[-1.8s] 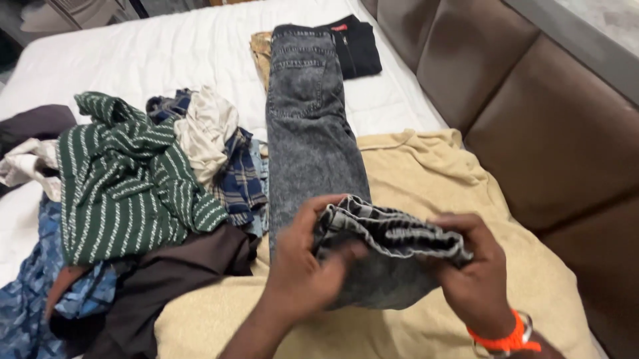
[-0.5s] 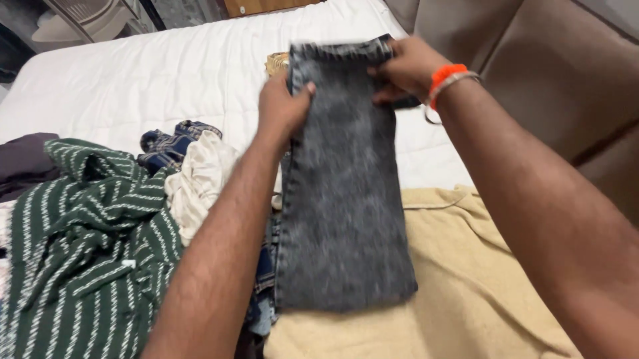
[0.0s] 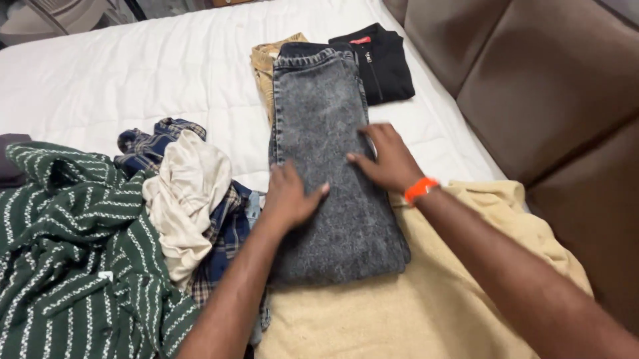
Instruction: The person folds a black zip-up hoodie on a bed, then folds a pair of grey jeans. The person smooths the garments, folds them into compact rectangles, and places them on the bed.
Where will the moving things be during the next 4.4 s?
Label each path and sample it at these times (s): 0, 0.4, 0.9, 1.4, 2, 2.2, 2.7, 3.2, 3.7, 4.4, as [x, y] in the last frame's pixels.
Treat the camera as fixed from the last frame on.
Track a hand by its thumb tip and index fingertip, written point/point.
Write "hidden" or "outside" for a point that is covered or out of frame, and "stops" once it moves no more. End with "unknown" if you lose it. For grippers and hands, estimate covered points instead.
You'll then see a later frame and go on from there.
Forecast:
grey acid-wash jeans: [329, 165] [331, 174] [375, 228] [384, 293] [378, 284] [376, 277] [385, 287] [388, 316] [386, 309] [393, 301]
left hand: [328, 184]/[287, 157] [310, 220]/[269, 201] [342, 275]/[309, 244] outside/[299, 332] outside outside outside/[383, 304] outside/[309, 308] outside/[309, 296] outside/[385, 355]
right hand: [351, 155]/[363, 128] [375, 224]/[378, 225] [436, 289]/[429, 261] outside [395, 336]/[360, 300] [365, 276]/[337, 242] [365, 242]/[359, 204] outside outside outside/[480, 351]

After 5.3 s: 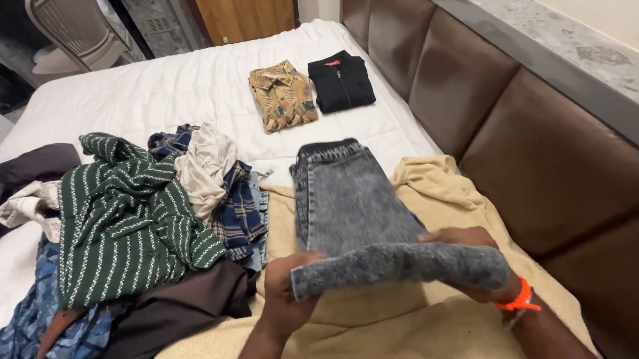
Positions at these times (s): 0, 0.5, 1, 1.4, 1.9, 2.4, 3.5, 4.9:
grey acid-wash jeans: [359, 224] [357, 212] [350, 190] [341, 178] [343, 184] [342, 188] stops
left hand: [324, 273]/[325, 262] [309, 223]/[306, 214] [317, 200]/[307, 188] [307, 178]/[295, 168] [308, 185]/[290, 176] [330, 198]/[314, 175] [329, 202]/[310, 178] [327, 202]/[295, 181]
right hand: [433, 267]/[426, 250] [404, 247]/[403, 213] [377, 191]/[385, 170] [367, 164]/[386, 151] [368, 165]/[387, 149] [341, 198]/[345, 173] [340, 200]/[347, 173] [347, 195]/[356, 167]

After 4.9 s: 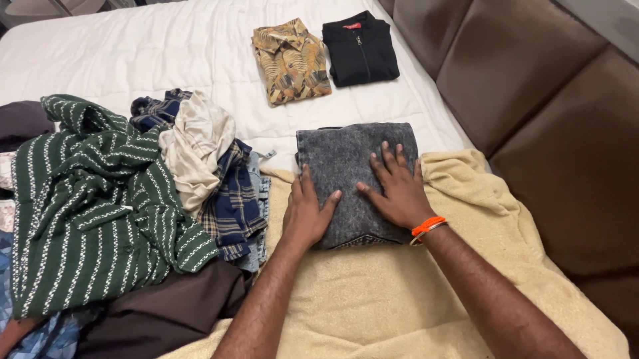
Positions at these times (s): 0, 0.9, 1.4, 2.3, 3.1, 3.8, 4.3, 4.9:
grey acid-wash jeans: [357, 183] [358, 184] [360, 179] [362, 182] [359, 183] [374, 146] [372, 220] [370, 220]
left hand: [338, 194]/[301, 166] [331, 190]/[300, 184] [329, 183]/[303, 174] [331, 182]/[307, 174] [332, 187]/[306, 179] [338, 178]/[311, 146] [315, 205]/[324, 184] [349, 212]/[313, 201]
right hand: [361, 187]/[374, 155] [382, 176]/[394, 175] [389, 172]/[384, 169] [385, 179]/[382, 174] [384, 182]/[385, 171] [411, 173]/[409, 144] [438, 212]/[421, 199] [395, 212]/[409, 184]

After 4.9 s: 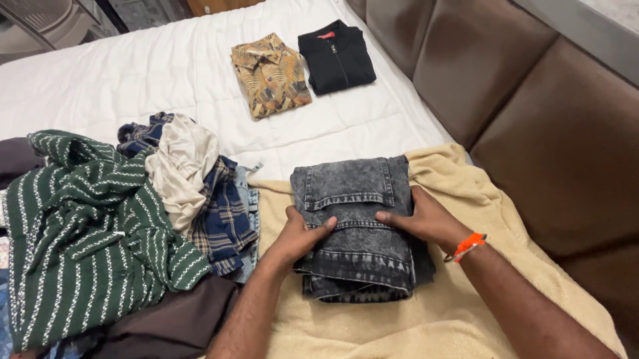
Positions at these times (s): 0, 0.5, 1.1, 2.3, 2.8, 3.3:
grey acid-wash jeans: [356, 225] [358, 216] [349, 190] [334, 183] [314, 143] [274, 40]
left hand: [334, 219]/[301, 211] [328, 200]/[323, 189] [327, 196]/[311, 177] [309, 192]/[298, 174] [291, 154]/[276, 140] [254, 53]/[231, 48]
right hand: [378, 216]/[391, 187] [386, 192]/[388, 181] [386, 187]/[387, 167] [369, 183]/[377, 144] [348, 139]/[347, 114] [302, 38]/[303, 13]

